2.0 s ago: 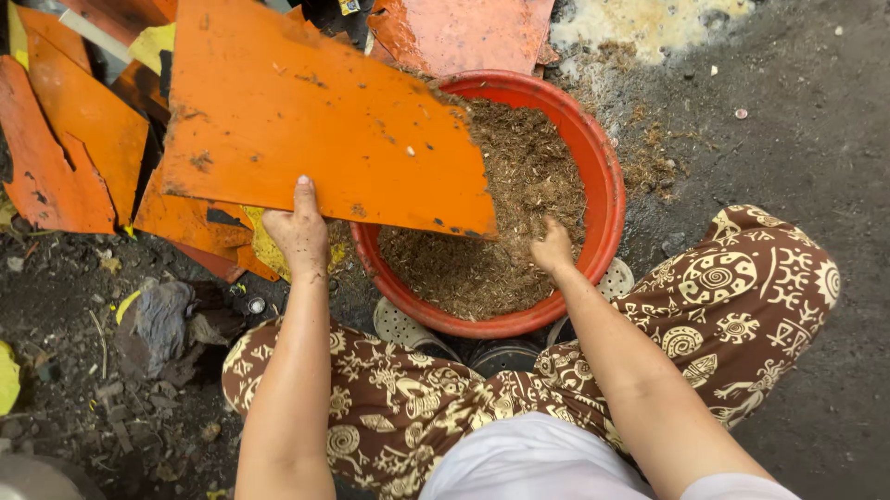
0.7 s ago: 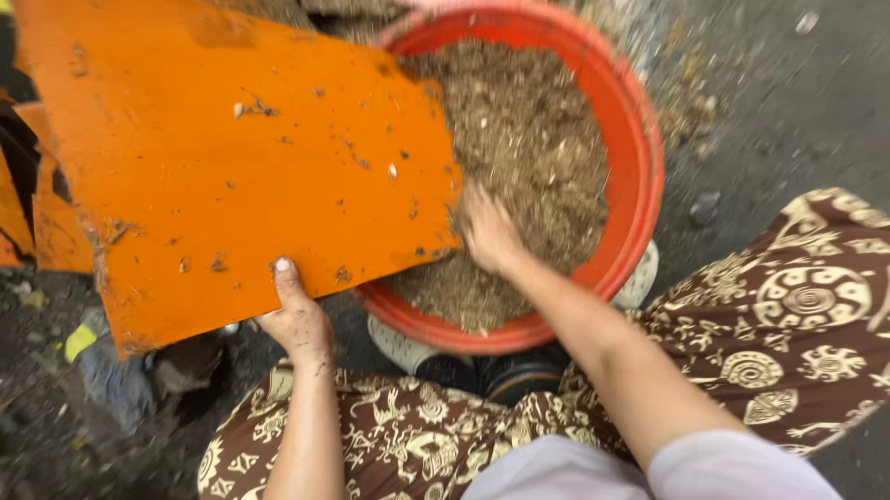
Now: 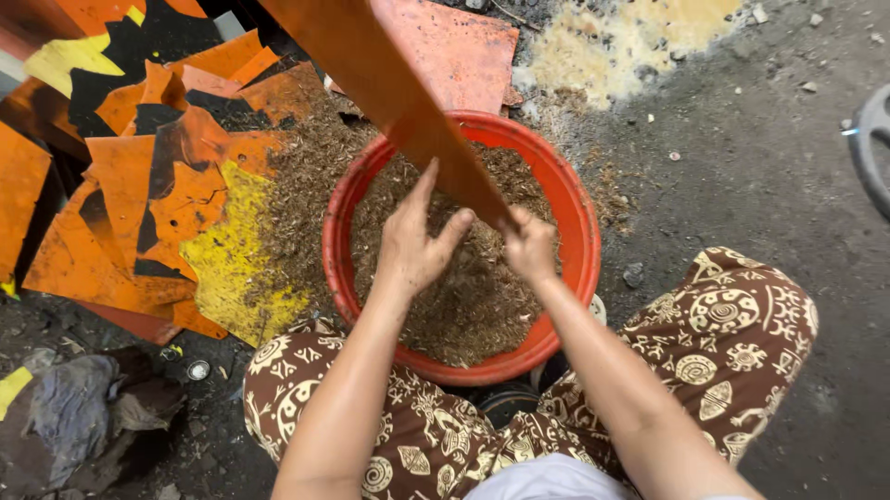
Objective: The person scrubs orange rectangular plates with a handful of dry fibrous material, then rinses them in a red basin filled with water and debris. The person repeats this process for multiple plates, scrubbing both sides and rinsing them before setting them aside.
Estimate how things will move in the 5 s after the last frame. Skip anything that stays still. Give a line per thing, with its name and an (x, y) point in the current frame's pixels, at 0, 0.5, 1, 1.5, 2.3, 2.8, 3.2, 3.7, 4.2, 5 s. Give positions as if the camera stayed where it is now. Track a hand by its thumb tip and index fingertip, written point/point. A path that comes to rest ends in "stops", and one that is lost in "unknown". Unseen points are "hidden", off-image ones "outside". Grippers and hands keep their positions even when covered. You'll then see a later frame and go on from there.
orange rectangular plate: (382, 90) (469, 155) (470, 146) (469, 183) (485, 205) (504, 113) (453, 204) (447, 164) (439, 166) (437, 174)
left hand: (458, 213)/(422, 172) (421, 249)/(386, 248) (393, 218)/(392, 236) (391, 250)/(389, 266) (427, 256)/(434, 260) (425, 245)/(438, 250) (408, 279)/(395, 286) (402, 277)/(383, 269) (425, 291)/(405, 279) (423, 284)/(379, 287)
right hand: (504, 219)/(500, 203) (536, 191)/(535, 189) (572, 197)/(574, 212) (560, 224)/(562, 240) (492, 287)/(492, 249) (586, 171)/(596, 150) (516, 286)/(512, 274) (527, 247)/(534, 239) (508, 269)/(522, 262) (504, 257)/(525, 267)

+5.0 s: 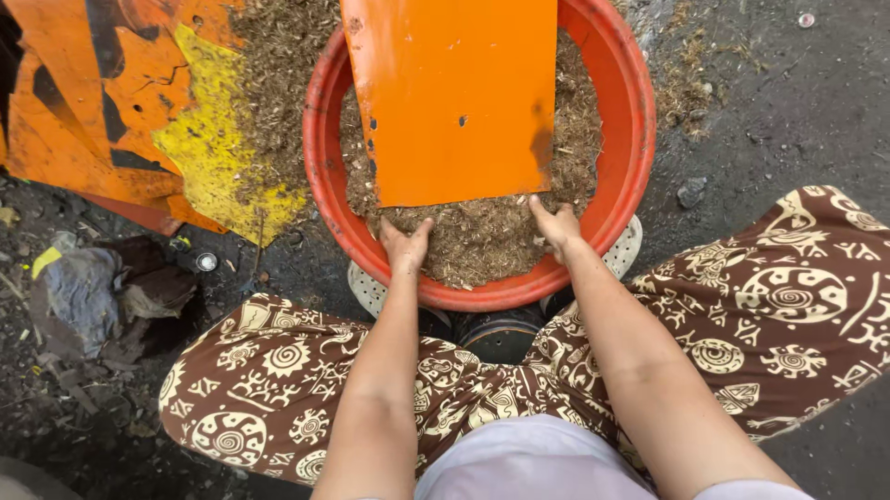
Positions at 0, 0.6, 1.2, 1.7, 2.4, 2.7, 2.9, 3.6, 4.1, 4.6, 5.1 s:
orange rectangular plate: (452, 69) (450, 64) (453, 10) (457, 24) (457, 24) (447, 23) (444, 15) outside outside stops
left hand: (428, 219)/(376, 216) (380, 200)/(363, 199) (379, 133)/(361, 122) (447, 171)/(435, 147) (460, 191)/(460, 149) (422, 163)/(396, 121) (404, 138)/(346, 100) (428, 151)/(348, 103) (430, 157)/(359, 102) stops
right hand: (532, 194)/(558, 202) (538, 198)/(552, 190) (550, 119)/(564, 111) (463, 204)/(471, 175) (492, 204)/(489, 167) (459, 259)/(459, 211) (460, 264)/(451, 231) outside outside outside (474, 30)/outside

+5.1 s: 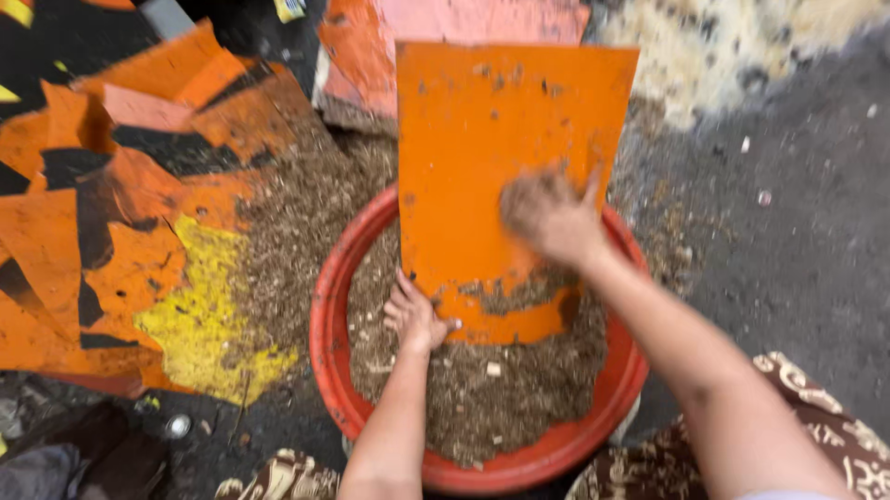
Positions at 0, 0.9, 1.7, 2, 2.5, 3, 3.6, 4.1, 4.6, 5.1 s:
orange rectangular plate: (506, 187) (493, 211) (535, 214) (517, 255) (498, 216) (442, 308) (552, 255) (549, 286) (525, 319) outside
handful of brown sawdust: (528, 203) (567, 323) hidden hidden hidden hidden hidden hidden hidden hidden
left hand: (463, 327)/(394, 276) (457, 346)/(399, 301) (497, 450)/(479, 448) outside outside (415, 480)/(368, 445) (445, 377)/(431, 355) (437, 371)/(413, 370) (426, 440)/(427, 423) unknown
right hand: (512, 229)/(504, 197) (572, 327)/(576, 308) (521, 330)/(514, 312) (533, 340)/(507, 331) (549, 393)/(507, 381) (570, 403)/(549, 381) (720, 453)/(709, 390) (700, 498)/(692, 418) (668, 462)/(646, 410) outside

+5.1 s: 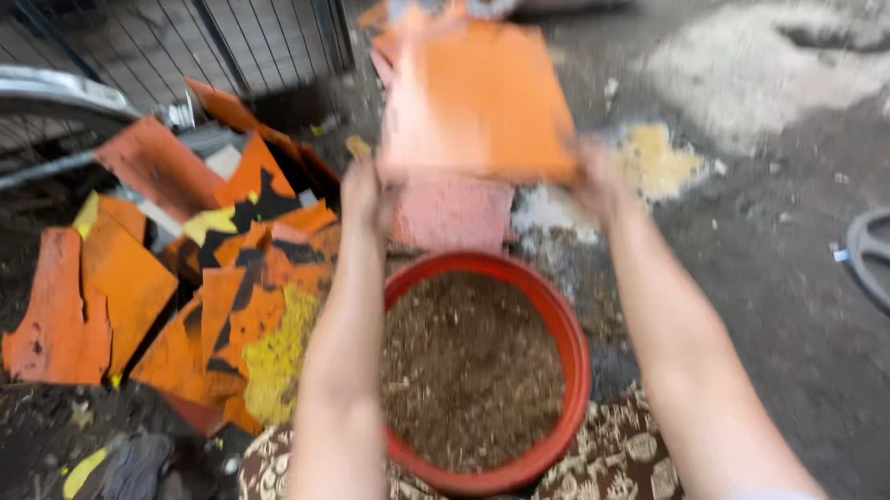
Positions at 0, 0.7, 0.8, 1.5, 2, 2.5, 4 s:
orange rectangular plate: (476, 104) (466, 149) (466, 149) hidden hidden hidden hidden
wet red-orange plate with broken corners: (448, 212) (448, 212) (448, 212) (448, 212) (448, 230) (449, 230) (440, 243)
left hand: (361, 171)/(382, 168) (410, 381)/(395, 373) (417, 380)/(401, 370) (462, 322)/(413, 344) (461, 342)/(435, 368) (457, 344)/(437, 368) (453, 330)/(413, 355)
right hand: (588, 163)/(567, 180) (522, 368)/(522, 360) (513, 365)/(512, 356) (516, 263)/(517, 262) (494, 275)/(501, 279) (488, 274)/(495, 278) (470, 281)/(467, 274)

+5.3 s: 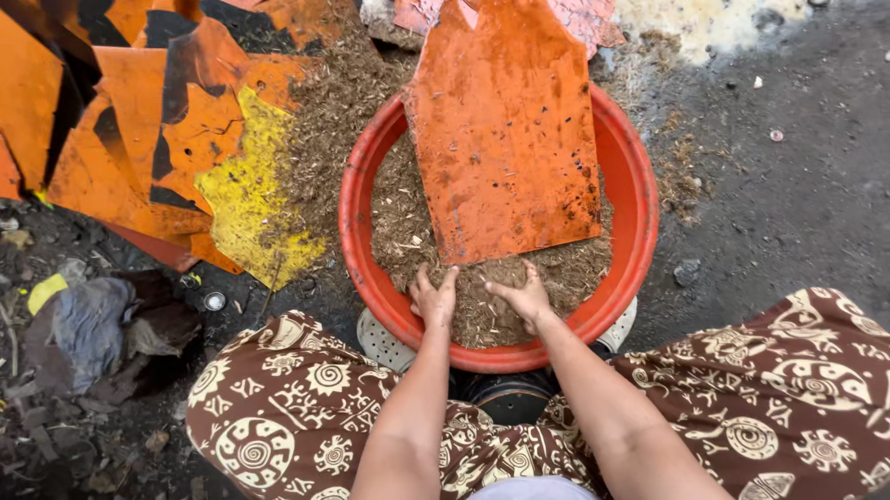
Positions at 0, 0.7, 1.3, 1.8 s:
wet red-orange plate with broken corners: (505, 136) (510, 130) (551, 37) (559, 53)
left hand: (458, 268)/(422, 261) (439, 211)/(429, 202) (444, 62)/(441, 46) (449, 85)/(444, 70)
right hand: (485, 287)/(522, 258) (584, 224)/(603, 216) (550, 183)/(582, 170) (522, 197)/(563, 192)

